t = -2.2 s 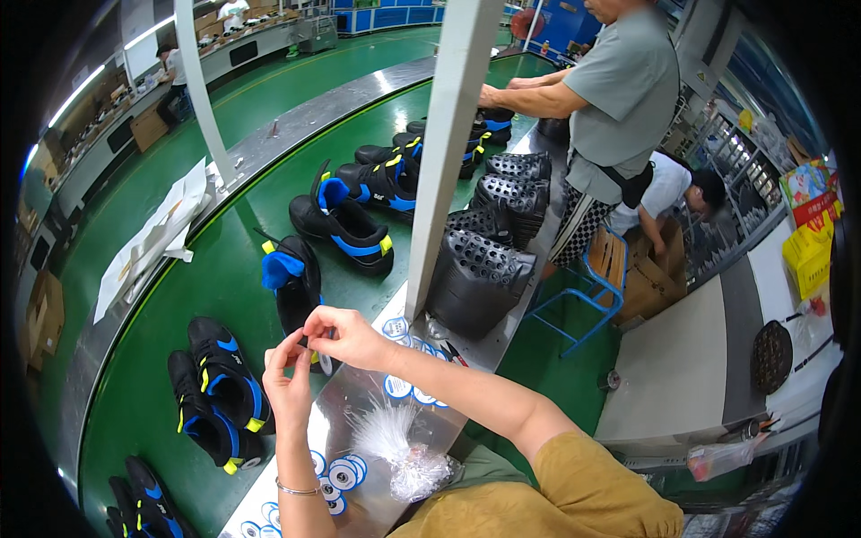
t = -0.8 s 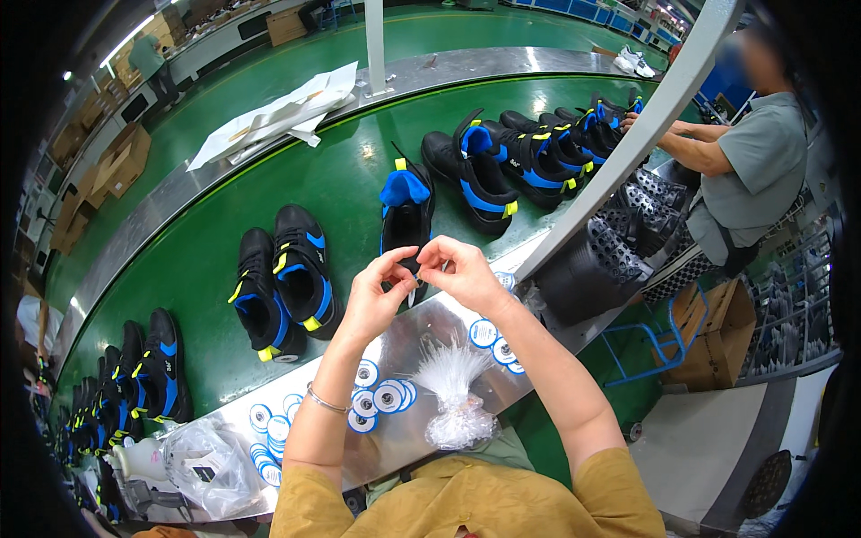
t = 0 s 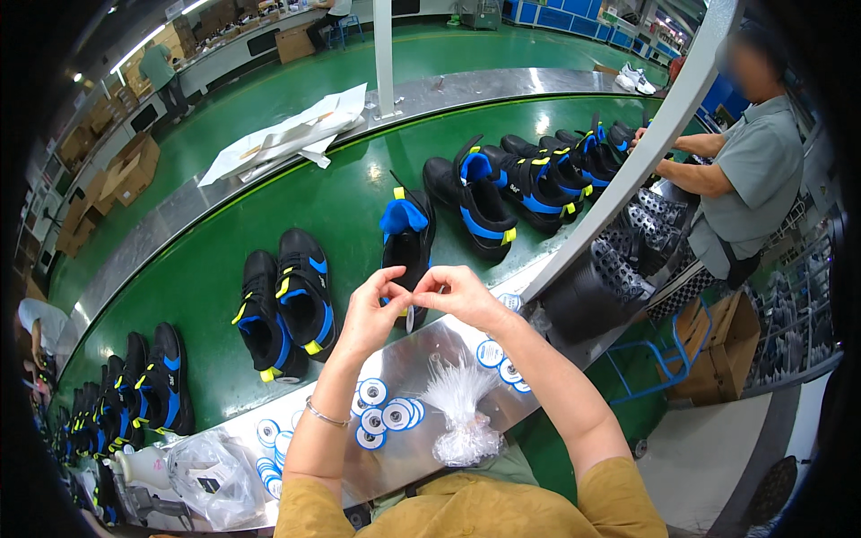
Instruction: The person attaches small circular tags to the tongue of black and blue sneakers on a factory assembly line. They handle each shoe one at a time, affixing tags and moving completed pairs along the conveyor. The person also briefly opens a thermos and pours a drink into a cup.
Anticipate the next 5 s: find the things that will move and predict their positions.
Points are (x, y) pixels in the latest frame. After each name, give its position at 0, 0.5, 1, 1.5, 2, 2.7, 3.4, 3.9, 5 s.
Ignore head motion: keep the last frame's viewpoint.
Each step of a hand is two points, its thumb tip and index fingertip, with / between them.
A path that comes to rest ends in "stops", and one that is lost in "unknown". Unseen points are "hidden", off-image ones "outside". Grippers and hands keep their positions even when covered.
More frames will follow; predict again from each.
black and blue sneaker: (408, 242) (401, 264) (396, 261) (397, 263) (402, 254) (402, 251) (392, 256) (362, 270) (330, 266)
black and blue sneaker: (471, 204) (471, 204) (471, 204) (471, 204) (471, 204) (471, 204) (471, 204) (433, 206) (407, 250)
left hand: (409, 296)/(400, 269) (388, 236)/(403, 223) (385, 252)/(376, 227) (382, 261)/(373, 238) (396, 273)/(383, 241) (401, 299)/(392, 256) (390, 300)/(378, 255) (348, 290)/(335, 264) (381, 252)/(376, 225)
right hand: (416, 294)/(418, 294) (427, 248)/(425, 223) (411, 274)/(413, 269) (396, 256)/(389, 242) (407, 289)/(402, 270) (436, 259)/(421, 243) (418, 276)/(398, 251) (445, 250)/(438, 228) (426, 245)/(418, 233)

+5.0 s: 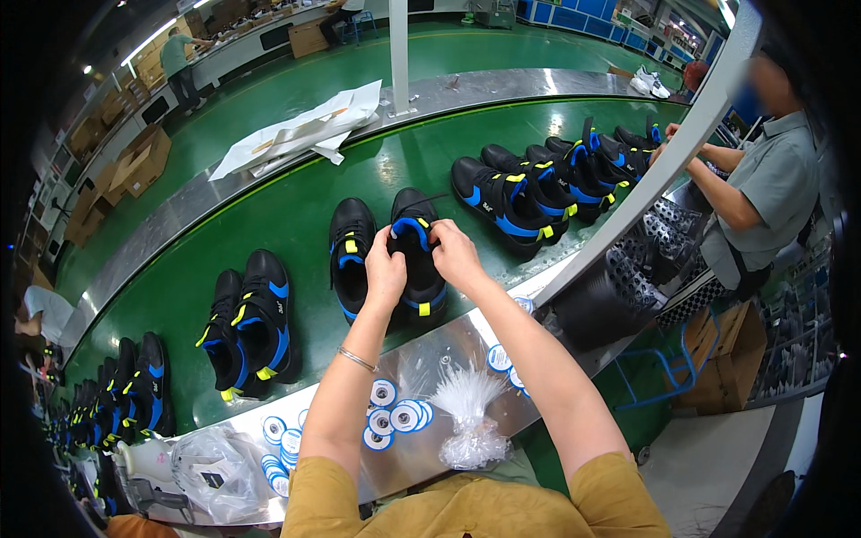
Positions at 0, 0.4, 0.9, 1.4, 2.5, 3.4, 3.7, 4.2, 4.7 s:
black and blue sneaker: (418, 253) (420, 260) (413, 266) (407, 261) (375, 262) (364, 277) (367, 287) (341, 311) (341, 311)
clear plastic loop fastener: hidden hidden hidden hidden hidden hidden hidden (467, 356) (467, 309)
left hand: (394, 253)/(390, 225) (400, 262)/(390, 230) (390, 266)/(391, 251) (398, 265)/(404, 246) (347, 311)/(353, 295) (336, 288)/(339, 275) (351, 268)/(348, 253) (475, 425)/(477, 401) (474, 423)/(476, 401)
right hand: (440, 247)/(433, 235) (430, 244)/(417, 240) (417, 244)/(404, 232) (440, 247)/(435, 235) (391, 263)/(387, 261) (451, 315)/(449, 313) (463, 354)/(470, 351) (458, 356)/(460, 352) (475, 294)/(472, 295)

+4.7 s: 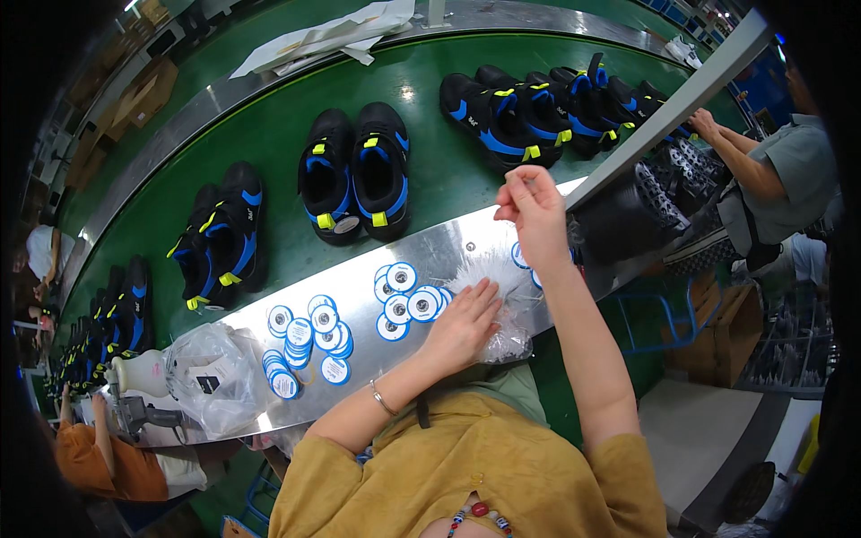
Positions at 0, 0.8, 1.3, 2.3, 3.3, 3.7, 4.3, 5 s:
round blue and white tag: (401, 277) (408, 280) (408, 283) (434, 243) (460, 244) (470, 192) (479, 185) (465, 188)
clear plastic loop fastener: (502, 192) (462, 252) (440, 273) (448, 248) (458, 225) (494, 187) (502, 169) (483, 170)
left hand: (492, 323)/(497, 298) (410, 275)/(400, 272) (409, 281)/(406, 282) (433, 248)/(424, 249) (456, 230)/(457, 227) (477, 189)/(474, 185) (490, 170)/(483, 167) (471, 171)/(471, 171)
right hand: (512, 178)/(508, 179) (466, 243)/(466, 244) (443, 269)/(446, 269) (452, 244)/(455, 247) (464, 228)/(461, 222) (512, 198)/(512, 195) (520, 175)/(516, 169) (498, 181)/(494, 171)

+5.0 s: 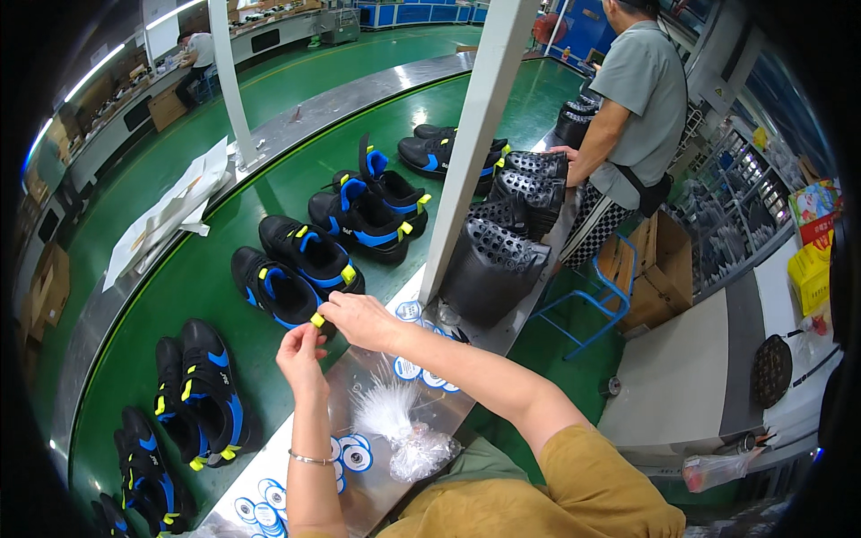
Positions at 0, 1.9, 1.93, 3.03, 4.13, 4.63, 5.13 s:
round blue and white tag: hidden hidden hidden (336, 433) (336, 433) (348, 426) (351, 402)
clear plastic loop fastener: hidden hidden hidden hidden (386, 324) (382, 359) (368, 387)
left hand: (309, 325)/(311, 324) (317, 333)/(302, 310) (316, 334)/(301, 311) (289, 357)/(288, 356) (412, 425)/(405, 407) (351, 423)/(335, 413) (350, 395)/(349, 398)
right hand: (337, 322)/(328, 315) (314, 331)/(311, 321) (314, 332)/(310, 322) (375, 341)/(372, 336) (390, 310)/(386, 313) (383, 349)/(383, 352) (370, 384)/(373, 382)

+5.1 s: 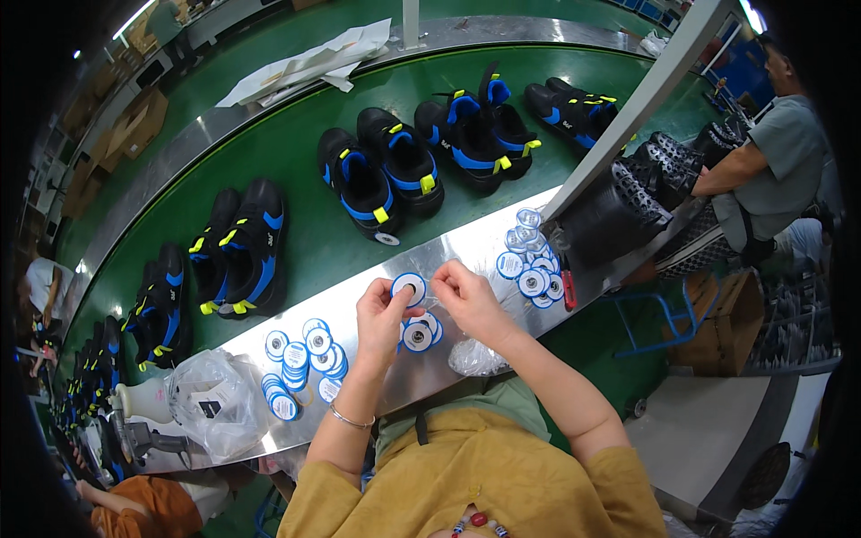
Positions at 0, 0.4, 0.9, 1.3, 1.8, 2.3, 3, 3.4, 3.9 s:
round blue and white tag: (409, 289) (430, 277) (456, 271) (453, 227) (449, 187) (462, 201) (453, 202) (482, 200) (481, 196)
clear plastic loop fastener: (430, 286) (435, 278) (451, 254) (503, 212) (495, 192) (478, 198) (469, 198) (472, 186) (468, 188)
left hand: (409, 287)/(405, 289) (422, 281)/(427, 278) (446, 258)/(446, 256) (480, 185)/(481, 161) (444, 195)/(445, 177) (462, 202)/(457, 200) (451, 196)/(449, 198) (473, 189)/(472, 188) (462, 192)/(461, 192)
right hand: (434, 284)/(437, 284) (442, 275)/(445, 273) (458, 258)/(456, 257) (508, 214)/(507, 213) (506, 197)/(504, 193) (498, 200)/(495, 197) (488, 194)/(485, 185) (479, 180)/(476, 175) (473, 184)/(472, 182)

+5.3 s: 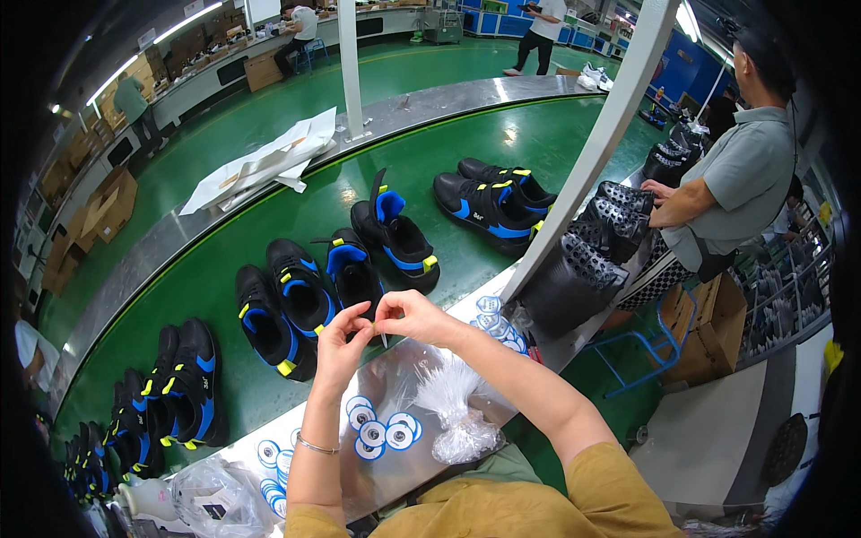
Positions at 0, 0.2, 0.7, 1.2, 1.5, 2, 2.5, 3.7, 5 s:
black and blue sneaker: (354, 273) (354, 273) (360, 289) (352, 291) (349, 291) (354, 296) (352, 285) (356, 286) (323, 305)
left hand: (373, 330)/(370, 304) (375, 330)/(371, 305) (356, 257)/(350, 235) (338, 280)/(337, 262) (340, 292)/(325, 271) (342, 299)/(329, 279) (354, 295)/(333, 283) (374, 325)/(338, 291) (324, 312)/(308, 298)
right hand: (377, 329)/(380, 326) (376, 331)/(381, 328) (370, 267)/(373, 247) (368, 282)/(365, 278) (374, 279)/(369, 270) (359, 292)/(346, 283) (367, 305)/(360, 293) (389, 302)/(371, 280) (388, 294)/(382, 276)

